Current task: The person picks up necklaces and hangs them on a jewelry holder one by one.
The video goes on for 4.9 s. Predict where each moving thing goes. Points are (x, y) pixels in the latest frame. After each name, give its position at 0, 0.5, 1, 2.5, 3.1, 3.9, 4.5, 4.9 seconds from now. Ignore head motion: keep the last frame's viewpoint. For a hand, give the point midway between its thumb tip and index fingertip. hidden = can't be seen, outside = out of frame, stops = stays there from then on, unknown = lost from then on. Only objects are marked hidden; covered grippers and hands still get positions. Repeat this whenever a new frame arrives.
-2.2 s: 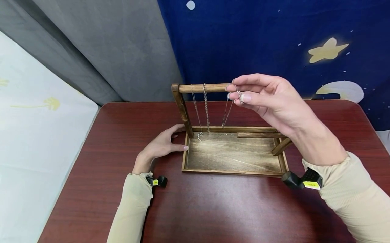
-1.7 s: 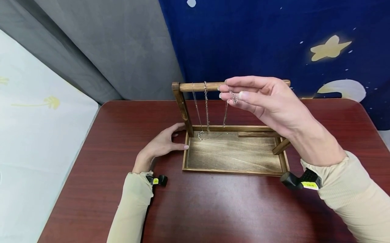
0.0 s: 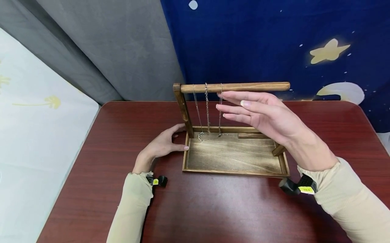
right hand: (230, 98) (236, 99) (246, 103) (268, 119) (276, 128) (268, 143) (260, 147) (259, 149)

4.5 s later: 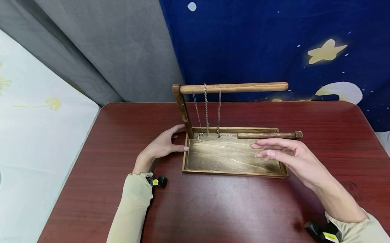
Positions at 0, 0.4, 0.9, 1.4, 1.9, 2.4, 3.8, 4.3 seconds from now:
right hand: (259, 147) (258, 149) (253, 147) (248, 144) (245, 143) (244, 144) (240, 140) (235, 139)

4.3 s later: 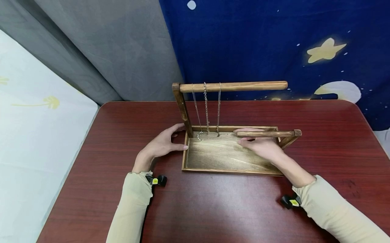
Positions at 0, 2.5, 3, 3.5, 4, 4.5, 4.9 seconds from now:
right hand: (235, 138) (231, 145) (242, 143) (240, 143) (236, 143) (233, 144) (235, 141)

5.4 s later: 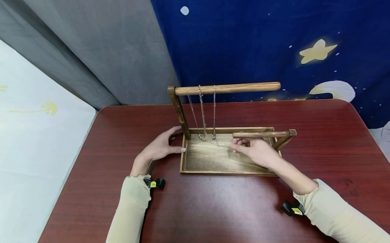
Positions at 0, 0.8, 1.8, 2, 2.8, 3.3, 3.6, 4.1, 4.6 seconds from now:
thin silver necklace with small pale pendant: (220, 145) (221, 149) (225, 155) (227, 156) (238, 151) (246, 149) (256, 146) (269, 145) (290, 146)
right hand: (230, 148) (229, 154) (232, 157) (233, 156) (241, 148) (252, 147) (262, 142) (281, 139) (304, 134)

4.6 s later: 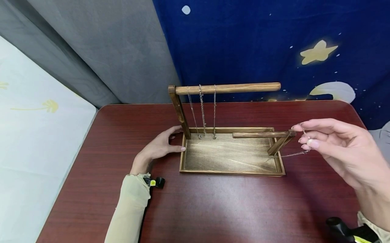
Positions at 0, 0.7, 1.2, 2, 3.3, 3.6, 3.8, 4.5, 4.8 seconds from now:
thin silver necklace with small pale pendant: (289, 146) (308, 140) (311, 130) (304, 115) (277, 109) (269, 108) (264, 108) (249, 110) (243, 112)
right hand: (304, 134) (329, 121) (332, 111) (323, 96) (285, 84) (279, 85) (274, 86) (254, 92) (245, 95)

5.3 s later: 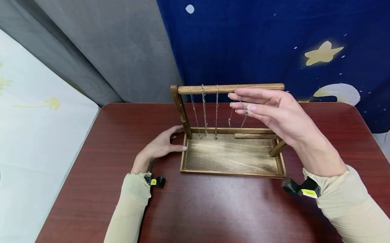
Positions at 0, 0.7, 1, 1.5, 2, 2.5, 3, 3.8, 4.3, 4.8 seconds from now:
right hand: (239, 99) (237, 104) (240, 105) (249, 108) (266, 113) (285, 117) (296, 124) (298, 131) unknown

